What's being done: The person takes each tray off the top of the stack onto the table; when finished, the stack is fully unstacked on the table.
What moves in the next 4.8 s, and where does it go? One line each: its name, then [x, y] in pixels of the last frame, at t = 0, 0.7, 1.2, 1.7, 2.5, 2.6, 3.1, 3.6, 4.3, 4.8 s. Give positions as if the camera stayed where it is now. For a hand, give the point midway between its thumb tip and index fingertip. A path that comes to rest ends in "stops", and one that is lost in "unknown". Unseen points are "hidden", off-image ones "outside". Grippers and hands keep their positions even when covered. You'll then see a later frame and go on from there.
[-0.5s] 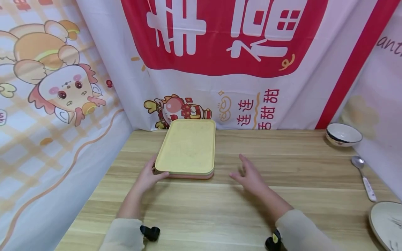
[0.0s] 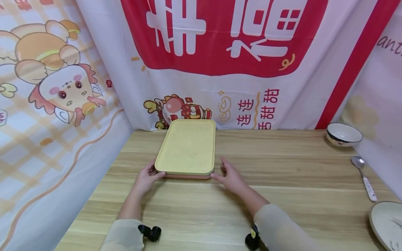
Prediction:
yellow tray: [188, 145] [188, 144] [187, 143] [181, 140] [135, 141] [131, 144] [127, 151] [131, 153] [132, 156] [132, 157]
left hand: [158, 165] [158, 162] [156, 159] [145, 156] [96, 161] [92, 162] [85, 165] [91, 171] [94, 179] [93, 177]

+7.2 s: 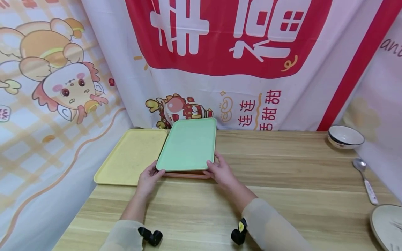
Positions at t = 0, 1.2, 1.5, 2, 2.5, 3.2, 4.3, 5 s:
green tray: [189, 144] [223, 135] [241, 139] [249, 150] [246, 150] [243, 151] stops
right hand: [208, 157] [247, 150] [269, 155] [276, 162] [271, 165] [267, 168] [216, 166] [209, 168]

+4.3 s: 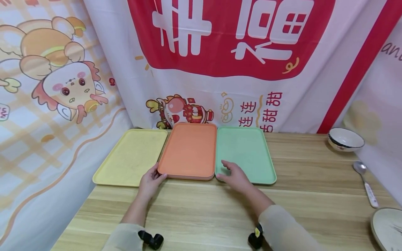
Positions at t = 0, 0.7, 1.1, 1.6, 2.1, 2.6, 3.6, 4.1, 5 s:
orange tray: [190, 149] [190, 149] [190, 147] [189, 147] [190, 146] [202, 141] [278, 137] [307, 148] hidden
right hand: [216, 167] [209, 169] [208, 166] [209, 163] [211, 160] [227, 156] [313, 159] [344, 166] unknown

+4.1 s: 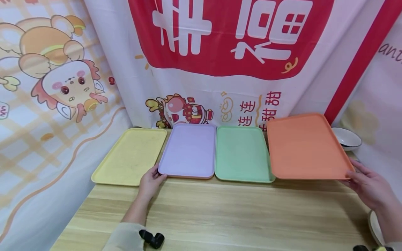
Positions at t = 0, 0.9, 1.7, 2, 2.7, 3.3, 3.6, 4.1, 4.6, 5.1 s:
orange tray: [306, 146] hidden [300, 156] stops
purple tray: [189, 149] [189, 149] [189, 149] [189, 149] [189, 149] [189, 149] [189, 149] [189, 146] [189, 147] [198, 142]

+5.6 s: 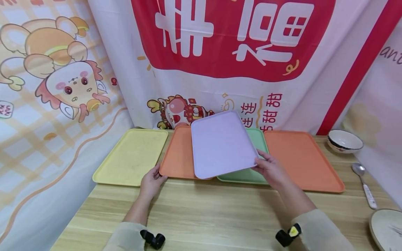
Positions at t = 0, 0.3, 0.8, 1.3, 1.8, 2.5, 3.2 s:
purple tray: [223, 144] [231, 146] [246, 149] [248, 173] [249, 197] [248, 215] [248, 220]
right hand: [250, 153] [265, 153] [281, 150] unknown

